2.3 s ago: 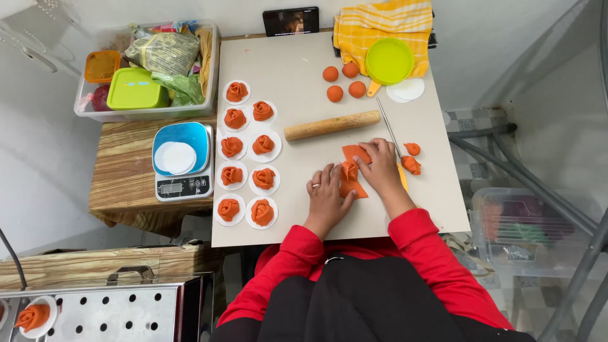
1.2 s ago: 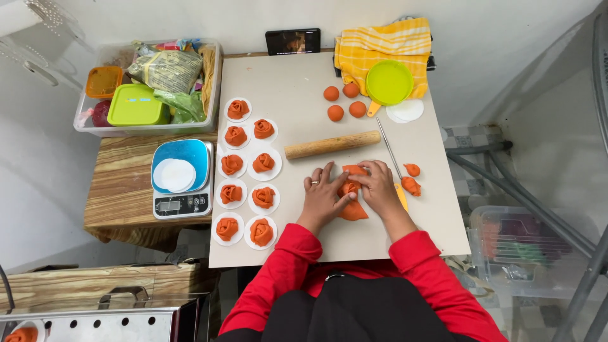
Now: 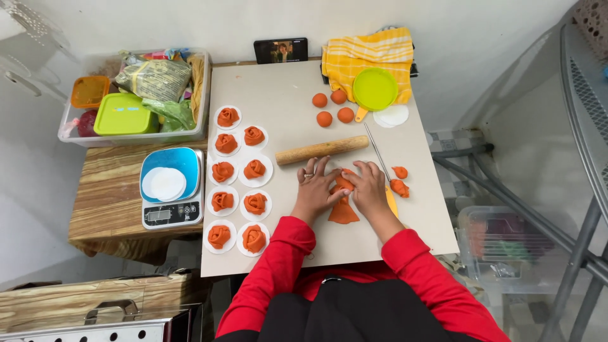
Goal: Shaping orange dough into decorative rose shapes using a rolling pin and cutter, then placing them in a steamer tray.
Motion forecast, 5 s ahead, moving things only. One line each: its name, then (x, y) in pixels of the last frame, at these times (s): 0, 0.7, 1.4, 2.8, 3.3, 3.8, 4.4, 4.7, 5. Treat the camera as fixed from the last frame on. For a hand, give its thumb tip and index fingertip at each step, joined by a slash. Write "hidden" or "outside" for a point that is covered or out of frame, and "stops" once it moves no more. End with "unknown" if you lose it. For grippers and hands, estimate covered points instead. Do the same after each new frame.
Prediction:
left hand: (350, 194)/(339, 172) (350, 192)/(340, 171) (346, 189)/(336, 174) (345, 187)/(331, 172) (343, 185)/(332, 172) stops
right hand: (357, 182)/(343, 175) (359, 182)/(344, 173) (361, 182)/(352, 177) (366, 193)/(357, 180) (370, 194)/(359, 186) (369, 195)/(363, 187) (361, 194)/(365, 188) (358, 188)/(360, 180) (345, 173)/(346, 168)

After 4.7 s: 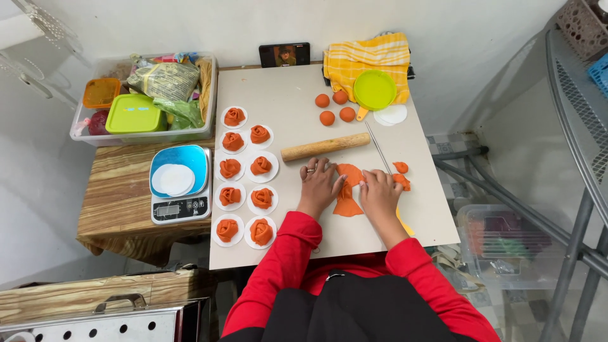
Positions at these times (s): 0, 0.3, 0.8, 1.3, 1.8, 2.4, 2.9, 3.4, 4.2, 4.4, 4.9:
left hand: (346, 177)/(335, 168) (345, 177)/(336, 168) (345, 175)/(336, 167) (344, 173)/(335, 166) (333, 175)/(335, 165) (339, 177)/(341, 174) (343, 177)/(343, 176) (340, 179)/(342, 176) (342, 180)/(341, 179) stops
right hand: (362, 183)/(364, 175) (350, 169)/(350, 165) (346, 166)/(349, 165) (344, 167)/(347, 167) (341, 168)/(345, 169) (343, 171)/(343, 165) (355, 182)/(353, 179) (350, 183)/(347, 175) (352, 191)/(351, 183) stops

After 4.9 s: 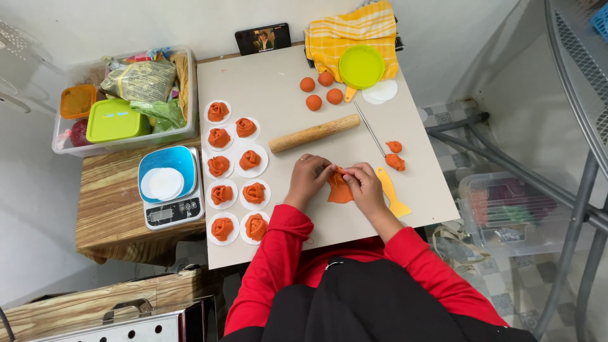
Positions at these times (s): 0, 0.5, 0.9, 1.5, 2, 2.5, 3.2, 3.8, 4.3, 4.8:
left hand: (334, 166)/(331, 168) (338, 168)/(334, 169) (331, 165)/(331, 166) (326, 170)/(327, 168) (325, 172)/(326, 169) (322, 178)/(325, 168) (324, 183)/(324, 169) stops
right hand: (344, 174)/(343, 171) (343, 175)/(340, 171) (345, 173)/(344, 165) (348, 173)/(343, 167) (347, 173)/(343, 168) (349, 174)/(341, 165) (347, 177)/(349, 159) (348, 176)/(348, 159) (346, 182)/(358, 159) (349, 204)/(349, 192)

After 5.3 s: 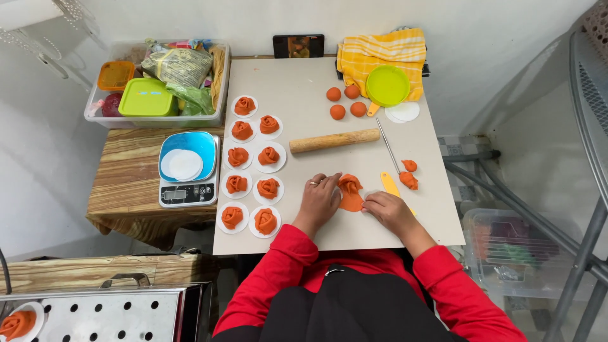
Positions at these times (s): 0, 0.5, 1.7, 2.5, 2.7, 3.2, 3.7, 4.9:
left hand: (339, 191)/(341, 175) (338, 192)/(341, 177) (357, 206)/(353, 203) (357, 201)/(353, 202) (359, 206)/(353, 199) (352, 199)/(348, 202) (351, 201)/(349, 201) (345, 199)/(345, 198)
right hand: (362, 208)/(365, 206) (366, 204)/(367, 206) (358, 199)/(360, 198) (359, 199)/(355, 196) (360, 196)/(358, 196) (356, 201)/(352, 191) (354, 199)/(358, 198) (354, 197)/(353, 194)

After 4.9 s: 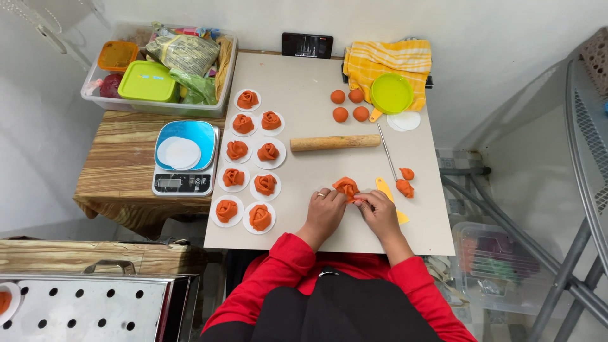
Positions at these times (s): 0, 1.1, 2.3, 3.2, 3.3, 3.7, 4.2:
left hand: (343, 202)/(343, 202) (339, 198)/(342, 195) (330, 194)/(334, 192) (334, 190)/(336, 187) stops

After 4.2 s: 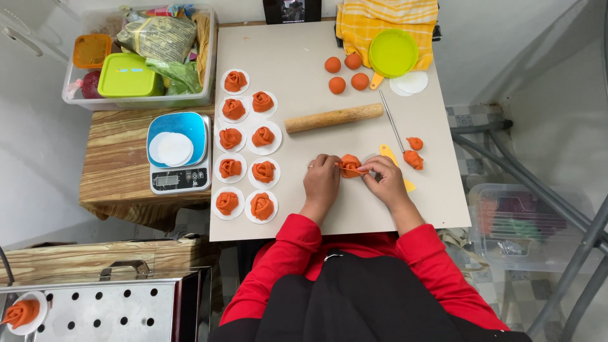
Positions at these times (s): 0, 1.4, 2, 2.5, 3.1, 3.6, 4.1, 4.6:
left hand: (335, 168)/(337, 162) (335, 173)/(339, 165) (338, 178)/(344, 165) (344, 181)/(351, 174) (338, 176)/(342, 164) (337, 176)/(339, 159) (340, 181)/(340, 158) (341, 182)/(341, 156)
right hand: (359, 174)/(358, 171) (363, 174)/(359, 173) (365, 173)/(359, 173) (363, 170)/(361, 165) (364, 167)/(362, 165) (371, 169)/(363, 168) stops

